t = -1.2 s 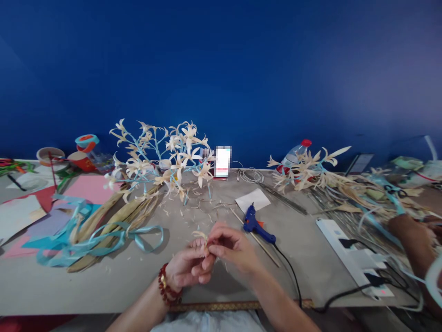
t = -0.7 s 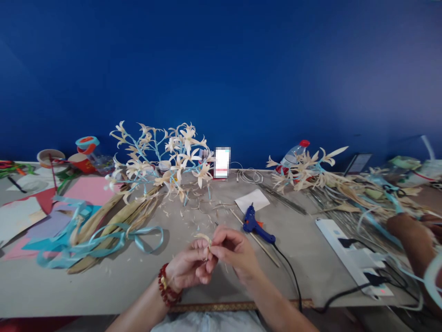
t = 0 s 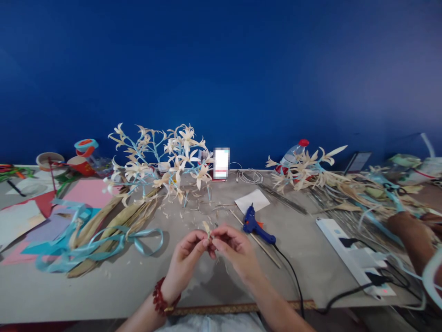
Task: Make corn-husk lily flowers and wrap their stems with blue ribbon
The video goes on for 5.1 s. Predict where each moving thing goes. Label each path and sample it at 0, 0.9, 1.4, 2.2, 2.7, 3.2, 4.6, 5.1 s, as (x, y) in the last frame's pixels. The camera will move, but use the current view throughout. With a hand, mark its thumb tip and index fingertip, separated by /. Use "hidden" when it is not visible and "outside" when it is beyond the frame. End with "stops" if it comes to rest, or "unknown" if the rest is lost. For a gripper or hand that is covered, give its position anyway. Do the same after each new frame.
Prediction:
small corn-husk flower piece: (208, 231) (196, 230) (198, 229) (204, 228) (204, 228) (205, 228) (204, 229) (196, 227)
blue hot glue gun: (253, 224) (252, 224) (280, 208) (241, 261) (240, 260) hidden (239, 264) (257, 231)
left hand: (207, 240)/(210, 244) (197, 238)/(199, 245) (201, 237)/(202, 244) (204, 239)/(207, 246) (204, 239)/(206, 245) (205, 240)/(207, 247) (204, 240)/(206, 246) (197, 237)/(198, 243)
right hand: (216, 240)/(213, 238) (257, 231)/(254, 223) (273, 208)/(269, 211) (237, 269)/(234, 256) (239, 267)/(236, 260) unknown

